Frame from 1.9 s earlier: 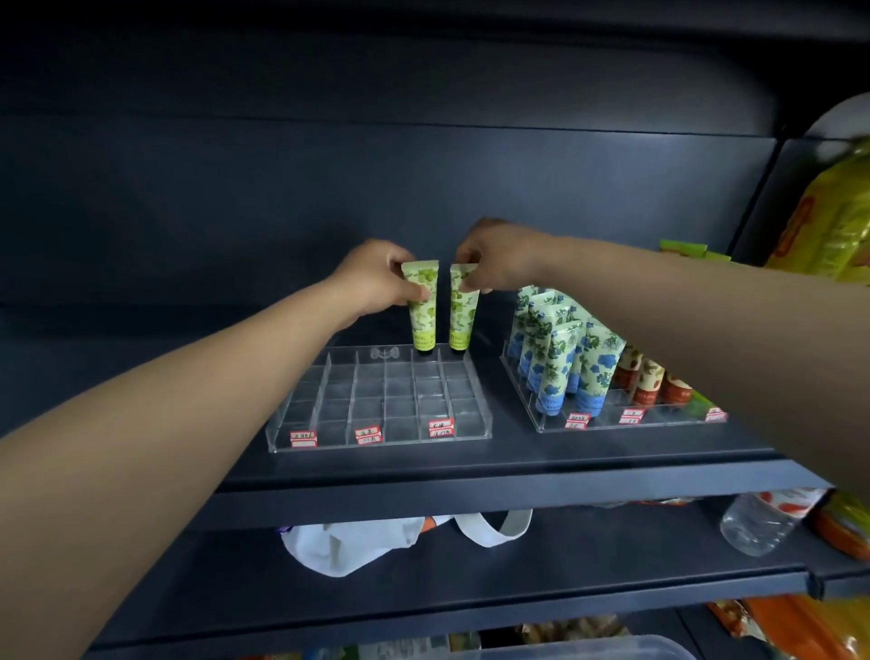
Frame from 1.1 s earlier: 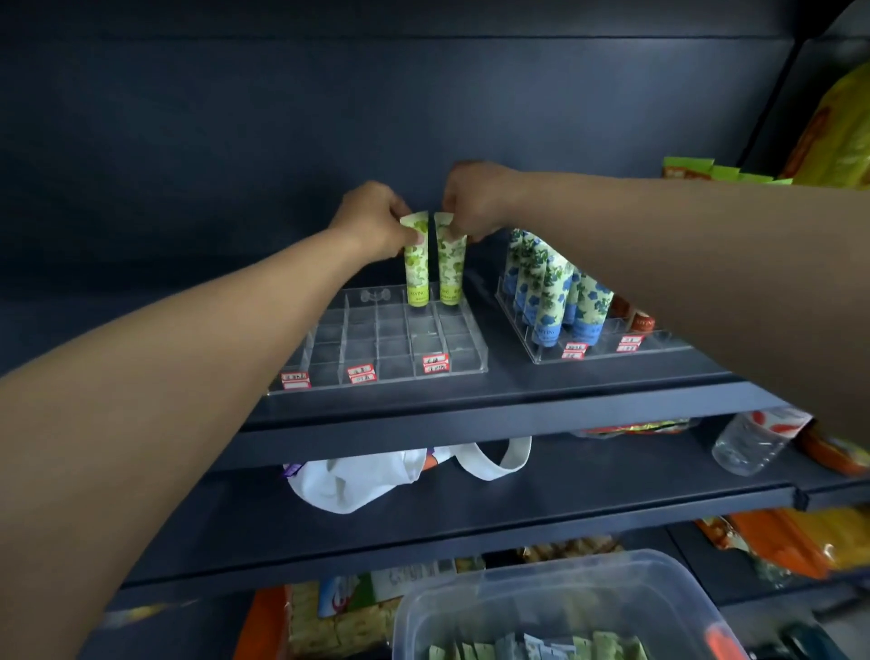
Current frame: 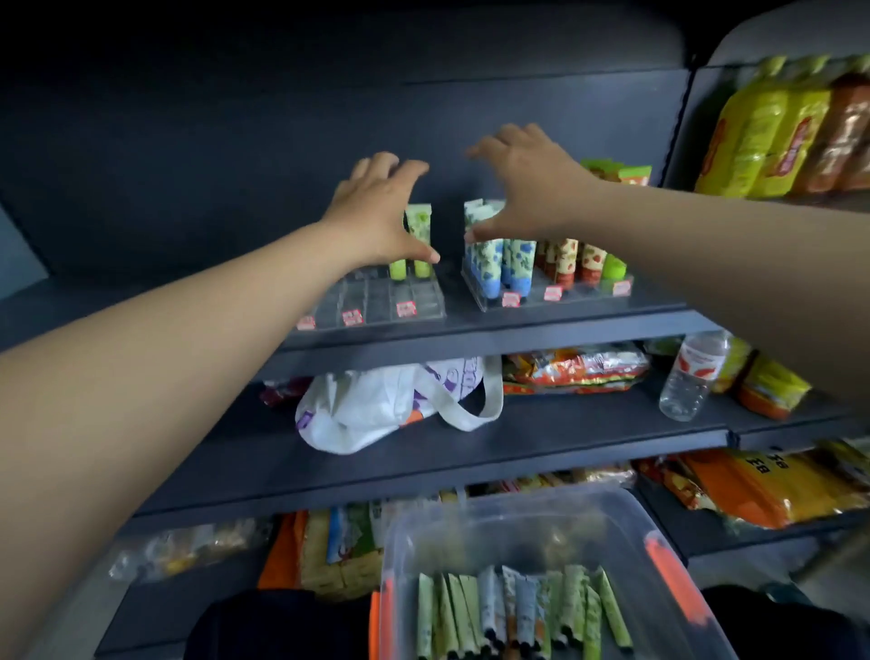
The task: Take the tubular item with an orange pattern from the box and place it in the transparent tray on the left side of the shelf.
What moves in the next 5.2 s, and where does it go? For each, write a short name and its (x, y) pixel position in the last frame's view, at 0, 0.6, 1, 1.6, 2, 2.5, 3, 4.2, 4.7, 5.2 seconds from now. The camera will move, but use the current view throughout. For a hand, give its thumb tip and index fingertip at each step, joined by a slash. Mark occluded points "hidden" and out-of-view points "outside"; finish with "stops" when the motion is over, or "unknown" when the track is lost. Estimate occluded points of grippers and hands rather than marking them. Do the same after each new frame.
orange patterned blue tube: hidden hidden hidden (487, 614) (483, 614) (487, 582) (465, 483) (333, 234) (345, 250) (347, 252)
orange patterned blue tube: hidden hidden hidden hidden (537, 622) (539, 572) (515, 460) (365, 228) (368, 243) (370, 249)
left hand: (440, 256)/(423, 160) (502, 514)/(498, 452) (501, 583)/(486, 543) (510, 612)/(494, 608) (485, 612)/(493, 605) (495, 581)/(494, 574) (475, 486)/(478, 469) (333, 230)/(334, 223) (343, 246)/(346, 239) (346, 241)/(348, 231)
right hand: (465, 237)/(471, 150) (552, 527)/(546, 462) (541, 593)/(548, 548) (513, 619)/(530, 592) (539, 611)/(527, 605) (530, 560)/(543, 566) (509, 462)/(508, 452) (363, 216)/(359, 205) (362, 230)/(360, 222) (365, 226)/(360, 219)

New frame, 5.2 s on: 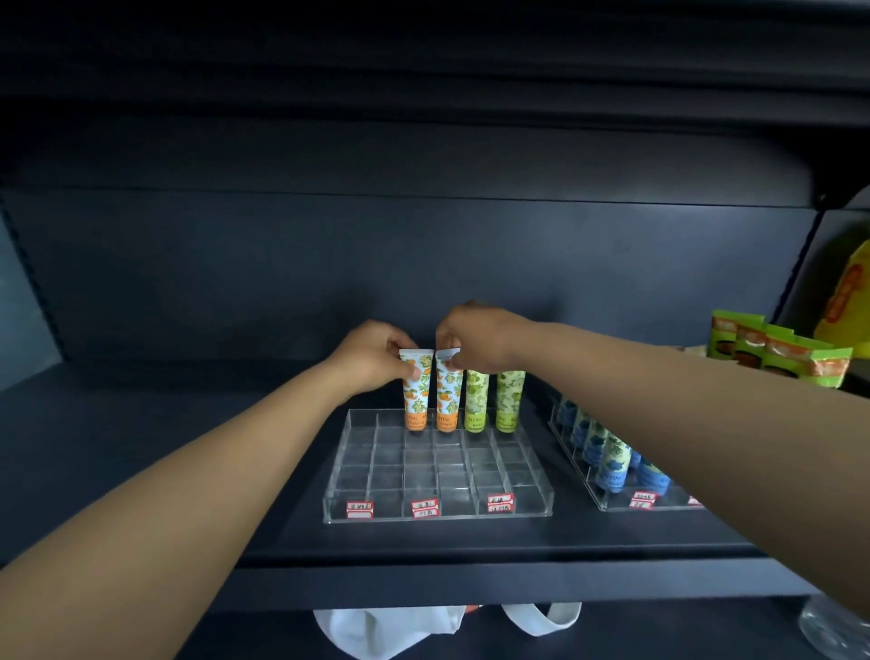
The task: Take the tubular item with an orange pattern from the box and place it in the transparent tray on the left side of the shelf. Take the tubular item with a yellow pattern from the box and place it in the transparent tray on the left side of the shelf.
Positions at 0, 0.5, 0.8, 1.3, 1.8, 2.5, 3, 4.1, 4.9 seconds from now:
left hand: (416, 375)/(420, 360) (416, 362)/(411, 327) (432, 379)/(425, 312) (582, 628)/(563, 500) outside outside outside outside outside
right hand: (445, 362)/(438, 350) (452, 359)/(442, 330) (467, 376)/(465, 299) (608, 641)/(602, 520) outside outside outside outside outside

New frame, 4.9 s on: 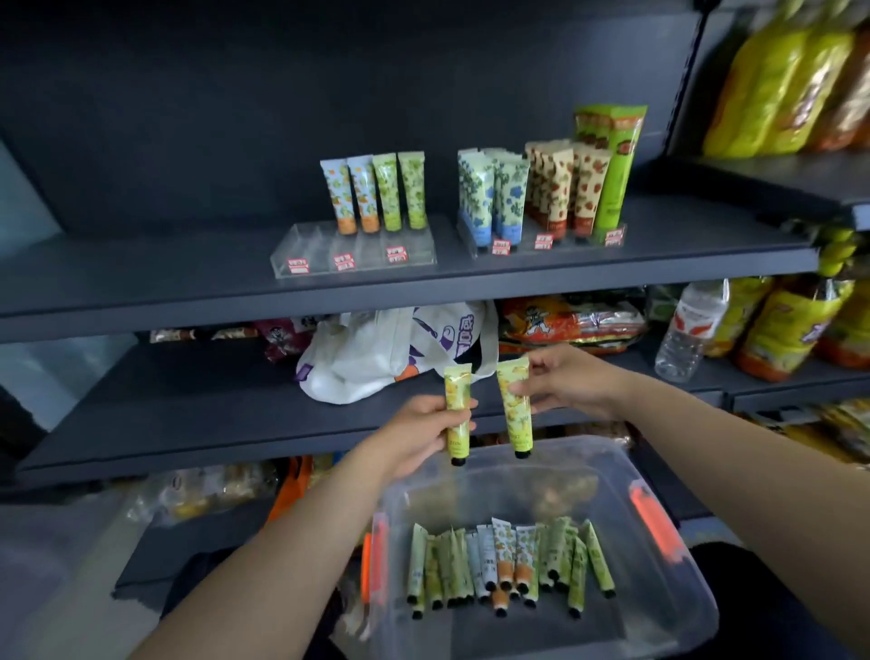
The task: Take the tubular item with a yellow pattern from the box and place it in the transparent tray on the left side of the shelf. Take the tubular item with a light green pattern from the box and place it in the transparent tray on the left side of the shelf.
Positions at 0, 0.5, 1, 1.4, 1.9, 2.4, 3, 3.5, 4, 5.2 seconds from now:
yellow patterned tube: (458, 412) (325, 191) (263, 164) (275, 177) (288, 195) stops
yellow patterned tube: (517, 406) (398, 189) (306, 160) (312, 189) (313, 198) (316, 197) (314, 189) stops
light green patterned tube: hidden hidden hidden hidden hidden hidden hidden hidden (576, 536) (575, 577)
left hand: (468, 418)/(476, 407) (336, 194)/(341, 187) (270, 164)/(268, 159) (285, 178)/(279, 172) (296, 194)/(291, 192) (292, 172)/(289, 177) (292, 165)/(287, 146) (380, 224)/(371, 156) (499, 426)/(496, 371) (575, 544)/(558, 531)
right hand: (508, 391)/(502, 385) (393, 172)/(386, 164) (301, 140)/(296, 131) (298, 168)/(293, 157) (300, 176)/(293, 165) (302, 170)/(295, 158) (309, 158)/(304, 140) (389, 227)/(384, 157) (520, 420)/(509, 366) (583, 579)/(578, 582)

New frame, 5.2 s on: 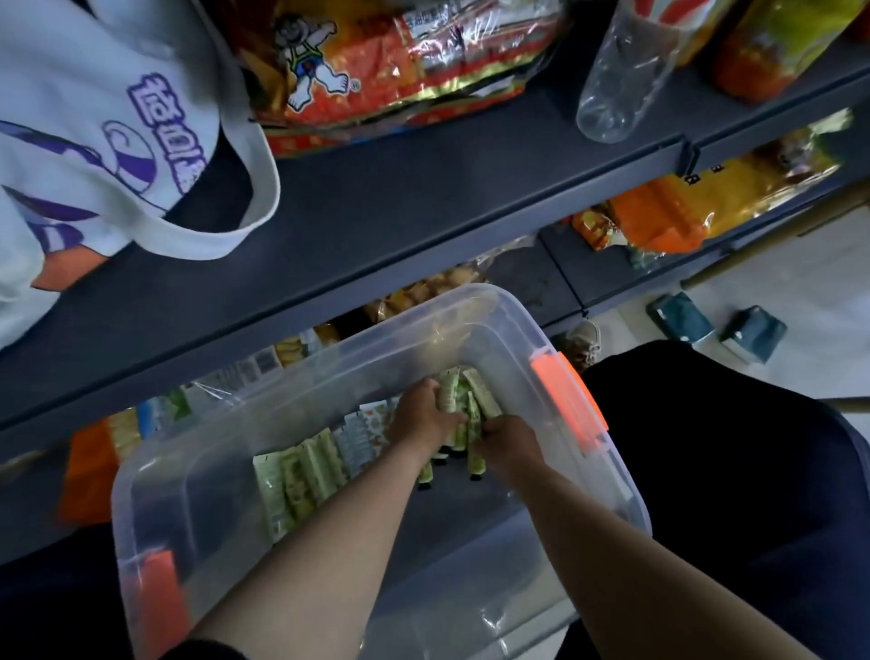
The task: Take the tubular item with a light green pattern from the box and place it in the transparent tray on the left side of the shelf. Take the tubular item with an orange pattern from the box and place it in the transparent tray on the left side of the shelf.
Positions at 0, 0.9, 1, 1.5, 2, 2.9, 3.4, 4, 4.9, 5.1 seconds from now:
light green patterned tube: (447, 403) (428, 411) (428, 413) (388, 431) (209, 489) hidden hidden hidden hidden hidden
light green patterned tube: (474, 435) (467, 438) (463, 438) (453, 417) (354, 445) hidden hidden hidden hidden hidden
left hand: (469, 413)/(449, 399) (431, 421)/(431, 402) (428, 423)/(431, 405) (395, 440)/(402, 419) (255, 458)/(247, 428) unknown
right hand: (481, 449)/(477, 454) (459, 441)/(469, 447) (450, 449)/(464, 454) (429, 437)/(446, 429) (334, 431)/(377, 430) unknown

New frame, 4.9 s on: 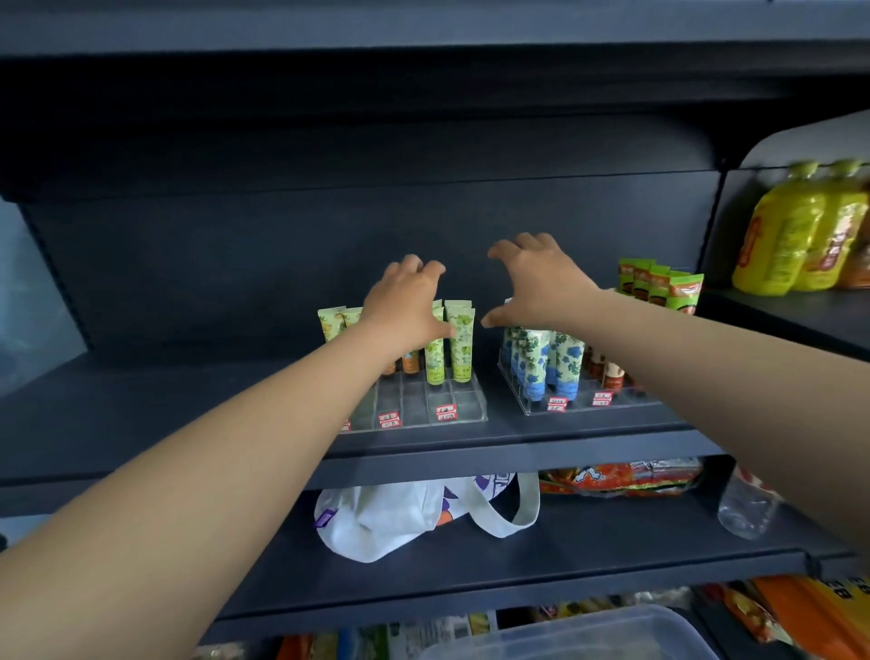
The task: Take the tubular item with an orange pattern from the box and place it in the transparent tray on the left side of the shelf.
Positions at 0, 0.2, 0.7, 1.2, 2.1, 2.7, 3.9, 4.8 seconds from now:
light green patterned tube: hidden hidden outside outside outside outside (591, 651) (420, 335)
light green patterned tube: outside outside outside outside outside outside (660, 625) (479, 322)
left hand: (457, 328)/(441, 262) (487, 363)/(468, 275) (586, 601)/(567, 513) outside outside outside (599, 639)/(596, 622) (427, 313)/(415, 317)
right hand: (482, 320)/(492, 247) (510, 354)/(523, 268) (625, 578)/(626, 503) outside outside outside (650, 621)/(670, 642) (474, 316)/(494, 311)

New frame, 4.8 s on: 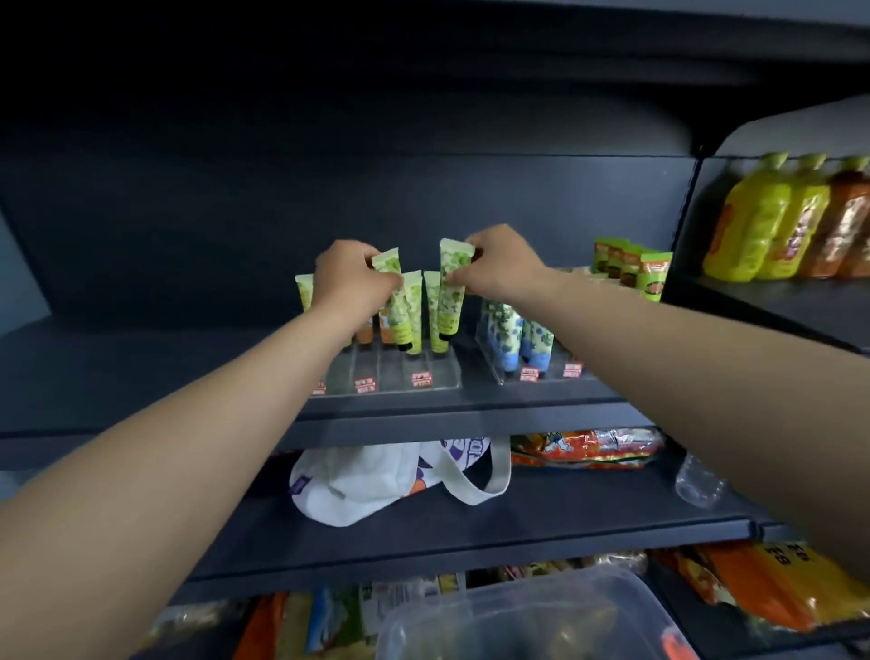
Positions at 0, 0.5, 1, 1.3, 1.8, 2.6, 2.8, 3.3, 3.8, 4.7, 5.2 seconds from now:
light green patterned tube: (394, 298) (408, 319) (409, 325) (410, 323) (413, 328) (413, 328) (413, 328) hidden hidden hidden hidden
light green patterned tube: (453, 287) (438, 320) (439, 324) (439, 324) (440, 323) (440, 323) (440, 323) hidden hidden hidden hidden
left hand: (402, 277)/(390, 281) (419, 297)/(403, 279) (422, 302)/(406, 281) (422, 297)/(409, 278) (434, 331)/(427, 238) (508, 618)/(494, 549) (506, 652)/(482, 593) outside outside outside outside
right hand: (448, 281)/(467, 277) (436, 311)/(445, 289) (443, 311)/(443, 284) (457, 295)/(449, 277) (469, 318)/(482, 234) (550, 612)/(546, 547) (555, 658)/(553, 593) outside outside outside outside

